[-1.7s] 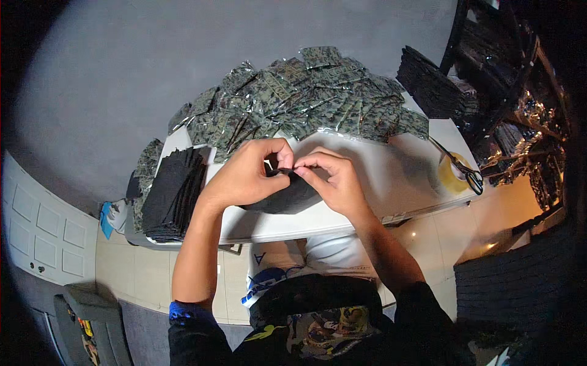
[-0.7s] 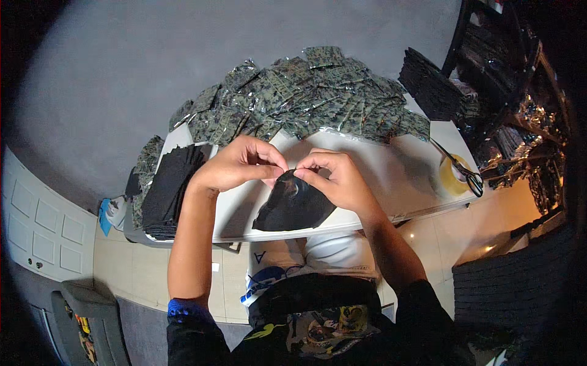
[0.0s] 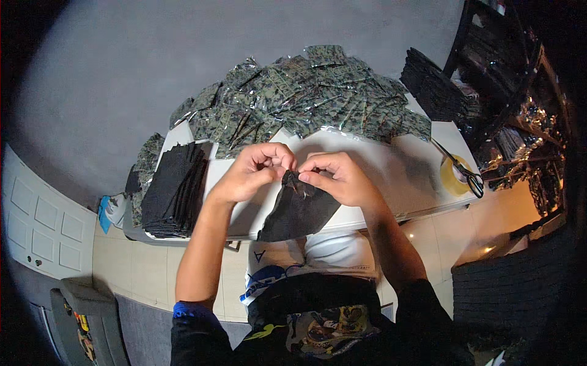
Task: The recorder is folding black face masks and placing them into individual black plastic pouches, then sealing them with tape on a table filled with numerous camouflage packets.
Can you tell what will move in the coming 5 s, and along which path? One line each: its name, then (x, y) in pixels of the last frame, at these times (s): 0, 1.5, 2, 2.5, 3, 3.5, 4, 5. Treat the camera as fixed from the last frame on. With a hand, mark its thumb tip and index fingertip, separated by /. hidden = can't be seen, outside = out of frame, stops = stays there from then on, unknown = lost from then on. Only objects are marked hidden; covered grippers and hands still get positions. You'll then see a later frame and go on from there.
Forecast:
black face mask in plastic pouch: (298, 207) (302, 202) (306, 204) (302, 203) (297, 202) (299, 194) (299, 187) (296, 194)
left hand: (282, 177)/(284, 174) (279, 171)/(277, 168) (287, 175)/(283, 166) (282, 167)/(279, 166) (283, 170)/(285, 157) (270, 145)/(271, 140) (268, 160)/(273, 163) (306, 206)/(294, 178)
right hand: (299, 179)/(295, 177) (300, 177)/(300, 173) (300, 176)/(299, 171) (301, 177)/(300, 172) (301, 176)/(304, 174) (307, 166)/(310, 164) (326, 147)/(327, 149) (297, 203)/(301, 175)

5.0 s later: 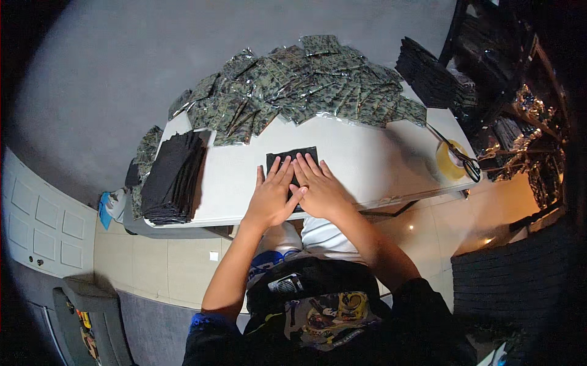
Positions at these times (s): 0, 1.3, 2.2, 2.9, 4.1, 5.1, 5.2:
left hand: (303, 190)/(291, 163) (274, 171)/(277, 154) (288, 195)/(280, 169) (292, 191)/(283, 163) (276, 188)/(260, 169) (270, 224)/(270, 210) (273, 201)/(274, 186)
right hand: (293, 187)/(297, 160) (284, 228)/(274, 196) (290, 194)/(294, 167) (287, 188)/(294, 162) (307, 201)/(314, 177) (323, 218)/(312, 199) (310, 200)/(303, 175)

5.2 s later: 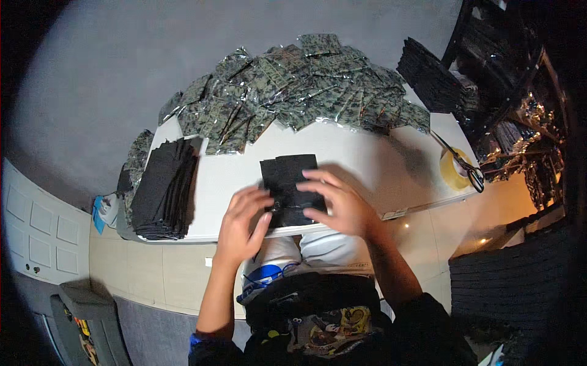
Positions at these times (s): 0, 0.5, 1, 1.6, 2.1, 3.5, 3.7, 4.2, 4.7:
left hand: (270, 218)/(271, 202) (301, 190)/(282, 161) (303, 194)/(281, 162) (279, 239)/(283, 216) (271, 207)/(269, 206) (270, 196)/(262, 191) (298, 215)/(289, 189) (293, 219)/(283, 191) (280, 218)/(267, 192)
right hand: (309, 216)/(302, 190) (287, 191)/(291, 161) (288, 197)/(291, 163) (314, 227)/(310, 213) (316, 201)/(317, 198) (308, 190)/(317, 188) (307, 189)/(315, 184) (296, 223)/(298, 195) (294, 227)/(307, 192)

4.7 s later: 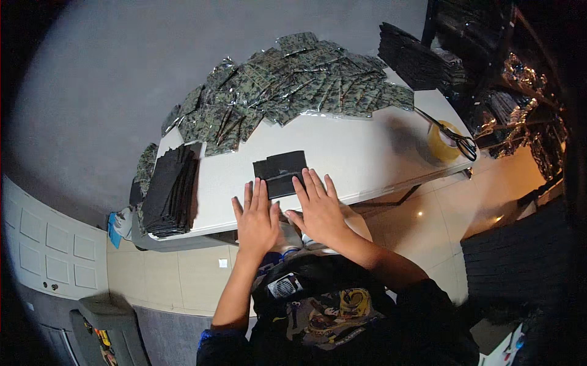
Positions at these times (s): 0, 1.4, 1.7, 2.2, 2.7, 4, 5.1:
strip of clear tape: hidden (314, 164) (264, 170) (284, 174) stops
left hand: (275, 205)/(261, 182) (303, 191)/(302, 176) (257, 187)/(257, 173) (254, 177)/(275, 175) (254, 178)/(274, 179) (254, 176)/(274, 177) (271, 186)/(265, 173)
right hand: (288, 211)/(298, 178) (291, 216)/(292, 185) (287, 216)/(286, 184) (288, 217)/(286, 185) (288, 217)/(287, 184) (284, 209)/(297, 169) (285, 208)/(292, 170)

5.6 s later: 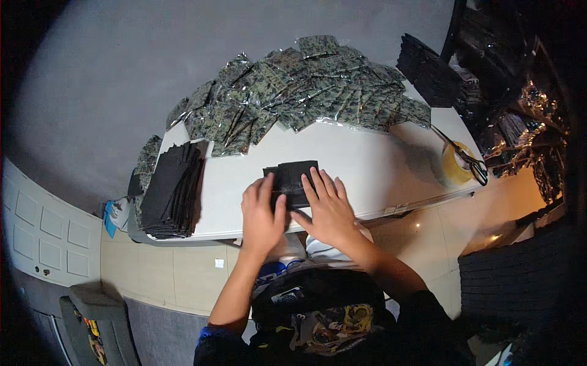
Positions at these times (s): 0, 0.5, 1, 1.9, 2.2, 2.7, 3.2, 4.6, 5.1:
left hand: (283, 200)/(272, 178) (272, 197)/(267, 187) (269, 195)/(264, 186) (280, 193)/(272, 177) (280, 193)/(274, 177) (282, 192)/(278, 179) (283, 188)/(282, 188) (276, 192)/(275, 174) (277, 185)/(273, 188)
right hand: (296, 214)/(306, 176) (313, 192)/(313, 179) (316, 188)/(315, 177) (302, 198)/(304, 173) (302, 201)/(302, 174) (301, 200)/(301, 172) (299, 202)/(295, 178) (302, 196)/(308, 191) (302, 185)/(310, 181)

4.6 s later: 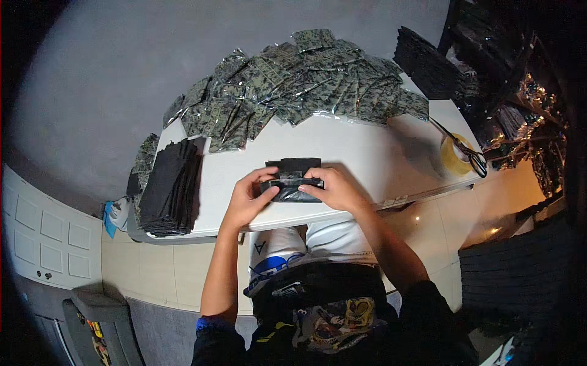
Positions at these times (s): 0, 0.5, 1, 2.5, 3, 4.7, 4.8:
black face mask in plastic pouch: (293, 180) (294, 179) (291, 183) (290, 183) (290, 184) (285, 154) (288, 157)
left hand: (276, 185)/(274, 168) (276, 178)/(273, 182) (276, 185)/(271, 190) (302, 218)/(287, 190) (298, 222)/(276, 194) (270, 165)/(271, 158) (268, 171)/(269, 163)
right hand: (302, 189)/(307, 184) (302, 178)/(310, 174) (307, 179)/(315, 178) (314, 180)/(316, 173) (296, 213)/(302, 180) (304, 165)/(307, 151) (305, 169)/(309, 154)

